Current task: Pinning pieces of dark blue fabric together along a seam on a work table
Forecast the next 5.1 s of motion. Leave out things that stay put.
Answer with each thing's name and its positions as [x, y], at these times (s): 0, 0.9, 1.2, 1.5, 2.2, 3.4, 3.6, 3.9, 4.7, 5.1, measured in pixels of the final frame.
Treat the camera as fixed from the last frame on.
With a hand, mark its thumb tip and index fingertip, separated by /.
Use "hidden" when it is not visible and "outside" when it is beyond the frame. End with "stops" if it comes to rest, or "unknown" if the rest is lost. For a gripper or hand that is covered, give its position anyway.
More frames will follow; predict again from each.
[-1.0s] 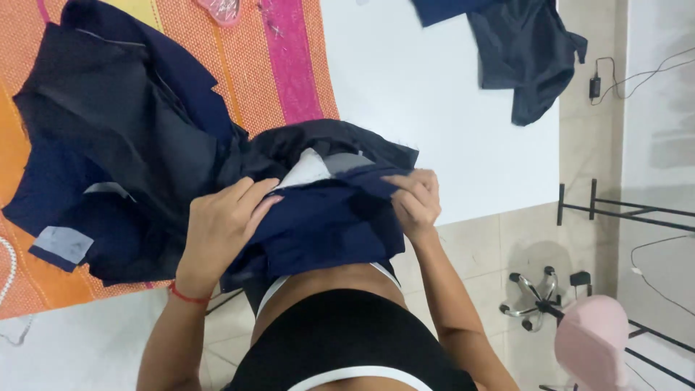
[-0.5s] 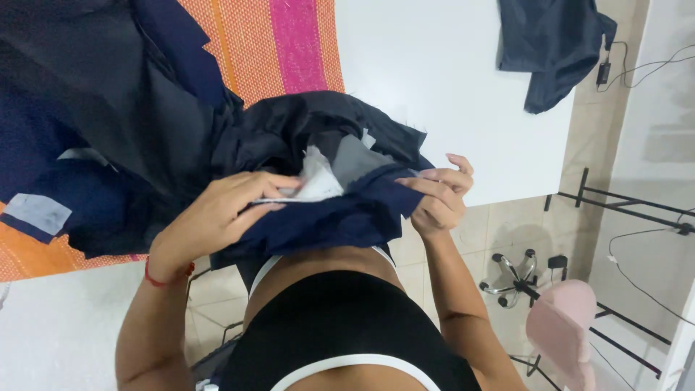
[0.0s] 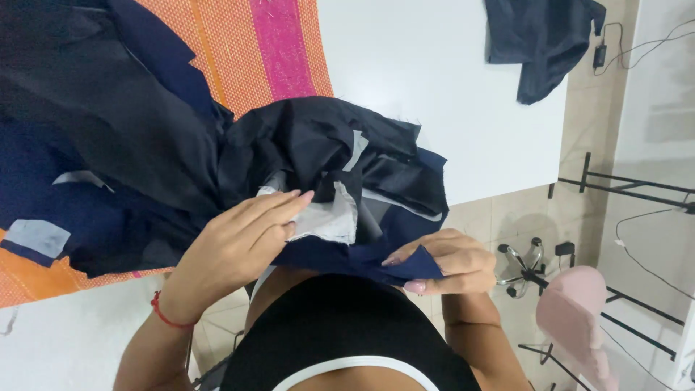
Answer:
dark blue lined garment: [293, 179] [292, 183] [291, 186] [287, 186] [277, 172] [277, 176] [274, 173] [274, 178] stops
sewing pin: hidden hidden hidden hidden hidden [259, 133] [277, 176] [284, 186] stops
left hand: [293, 226]/[282, 237] [301, 200]/[302, 184] [303, 206]/[307, 189] [284, 208]/[285, 194] [277, 168]/[280, 166] [276, 187]/[279, 179] [279, 194]/[282, 187] [282, 197]/[278, 195] [280, 198]/[279, 196] [276, 202]/[285, 195]
right hand: [416, 284]/[413, 285] [360, 136]/[354, 130] [297, 205]/[292, 171] [296, 187]/[298, 179] [289, 75]/[288, 72] [260, 129]/[258, 127] [282, 175]/[278, 180] [291, 181]/[291, 185] [289, 181]/[291, 182] [288, 184]/[290, 191]

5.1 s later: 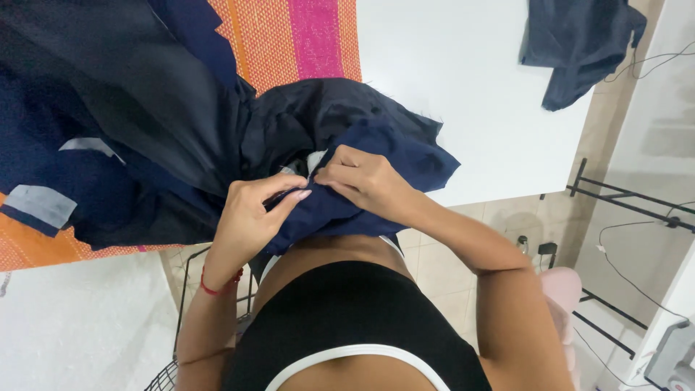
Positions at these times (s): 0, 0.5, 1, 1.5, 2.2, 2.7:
dark blue lined garment: [304, 167] [305, 168] [309, 170] [312, 166] [317, 164] [321, 165]
left hand: [301, 191]/[311, 185] [299, 190]/[311, 182] [298, 191]/[314, 180] [298, 190]/[313, 179] [352, 192]/[345, 178] [341, 214]/[340, 203]
right hand: [318, 175]/[320, 182] [320, 181]/[320, 186] [335, 173]/[342, 165] [349, 188]/[346, 183] [355, 182]/[358, 175] [361, 201]/[365, 185]

